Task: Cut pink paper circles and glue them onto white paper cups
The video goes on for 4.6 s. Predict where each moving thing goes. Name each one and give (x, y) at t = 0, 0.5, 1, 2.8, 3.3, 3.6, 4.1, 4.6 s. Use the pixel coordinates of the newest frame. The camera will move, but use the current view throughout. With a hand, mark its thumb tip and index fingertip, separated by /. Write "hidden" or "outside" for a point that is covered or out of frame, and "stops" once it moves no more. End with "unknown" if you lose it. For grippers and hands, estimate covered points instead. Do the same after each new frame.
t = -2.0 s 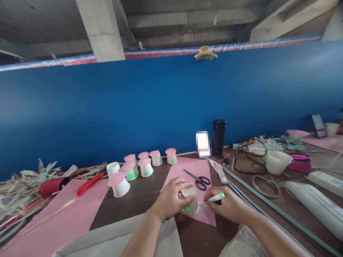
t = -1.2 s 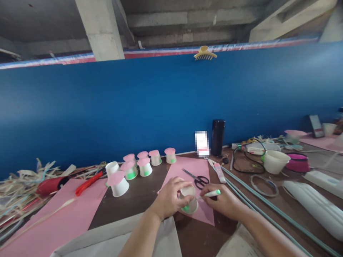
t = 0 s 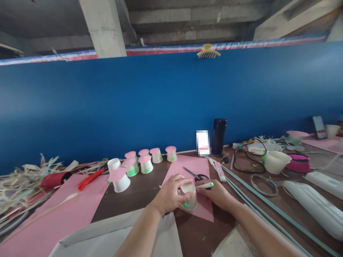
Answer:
white marker with green end: (205, 186) (206, 184) (206, 181) hidden (217, 173) (205, 246) (180, 229) (180, 220)

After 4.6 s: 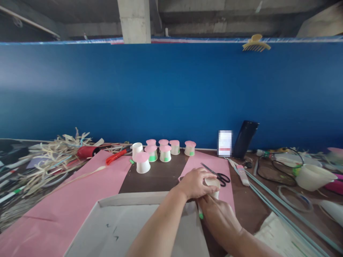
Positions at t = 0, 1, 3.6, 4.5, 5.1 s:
white paper cup with green marks: (212, 188) (212, 187) (212, 191) (216, 175) (221, 178)
white marker with green end: (200, 211) (203, 209) (250, 187) (235, 176) (227, 175)
left hand: (221, 190)/(219, 177) (221, 190)/(219, 177) (221, 191)/(218, 178) (208, 168)/(208, 161) (230, 185)/(225, 167)
right hand: (208, 205)/(197, 200) (209, 208)/(198, 203) (240, 183)/(236, 174) (227, 179)/(227, 168) (218, 185)/(220, 167)

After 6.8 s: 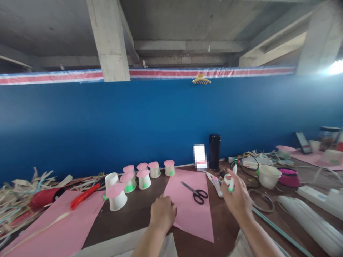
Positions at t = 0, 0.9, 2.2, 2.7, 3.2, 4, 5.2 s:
black scissors: (196, 193) (196, 193) (201, 187) (208, 192) (210, 191) (209, 190) (235, 181)
pink paper sheet with circular cutout: (190, 202) (190, 202) (190, 202) (190, 202) (190, 199) (192, 198) (217, 205)
left hand: (172, 205)/(171, 206) (173, 205)/(171, 205) (160, 197)/(162, 196) (170, 208)/(170, 208) (175, 223)/(180, 220) (183, 219)/(187, 221) unknown
right hand: (225, 180)/(229, 170) (211, 189)/(206, 188) (203, 189)/(199, 184) (209, 190)/(205, 189) (207, 193)/(205, 194) (207, 191)/(205, 192) (238, 180)/(228, 172)

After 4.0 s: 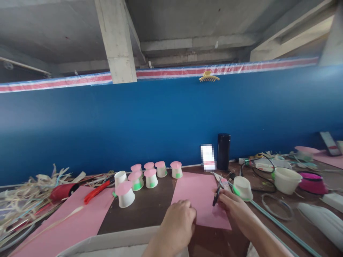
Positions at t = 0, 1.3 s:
black scissors: (218, 192) (247, 184)
pink paper sheet with circular cutout: (199, 200) (226, 209)
right hand: (216, 193)/(214, 195) (251, 183)/(239, 174)

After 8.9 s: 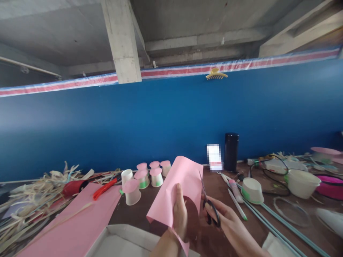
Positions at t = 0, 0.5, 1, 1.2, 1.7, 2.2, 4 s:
pink paper sheet with circular cutout: (178, 191) (175, 192) (172, 193) (173, 193) (172, 192) (171, 191) (170, 193)
left hand: (176, 186)/(177, 186) (179, 189)/(183, 188) (187, 187)/(192, 189) (188, 187)/(193, 192) (188, 186)/(190, 191) (187, 185)/(190, 193) (186, 185)/(186, 190)
right hand: (206, 204)/(198, 197) (205, 205)/(198, 195) (203, 209)/(197, 197) stops

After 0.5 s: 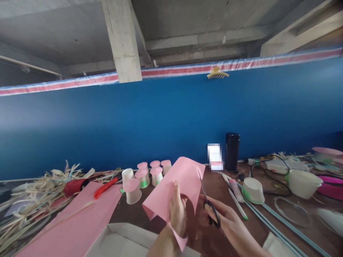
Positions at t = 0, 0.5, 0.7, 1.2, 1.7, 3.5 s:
left hand: (180, 188)/(183, 187) (188, 186)/(193, 188) (189, 187)/(193, 192) (189, 186)/(191, 190) (188, 185)/(190, 192) (187, 185)/(187, 189)
right hand: (206, 204)/(199, 195) (204, 208)/(198, 196) stops

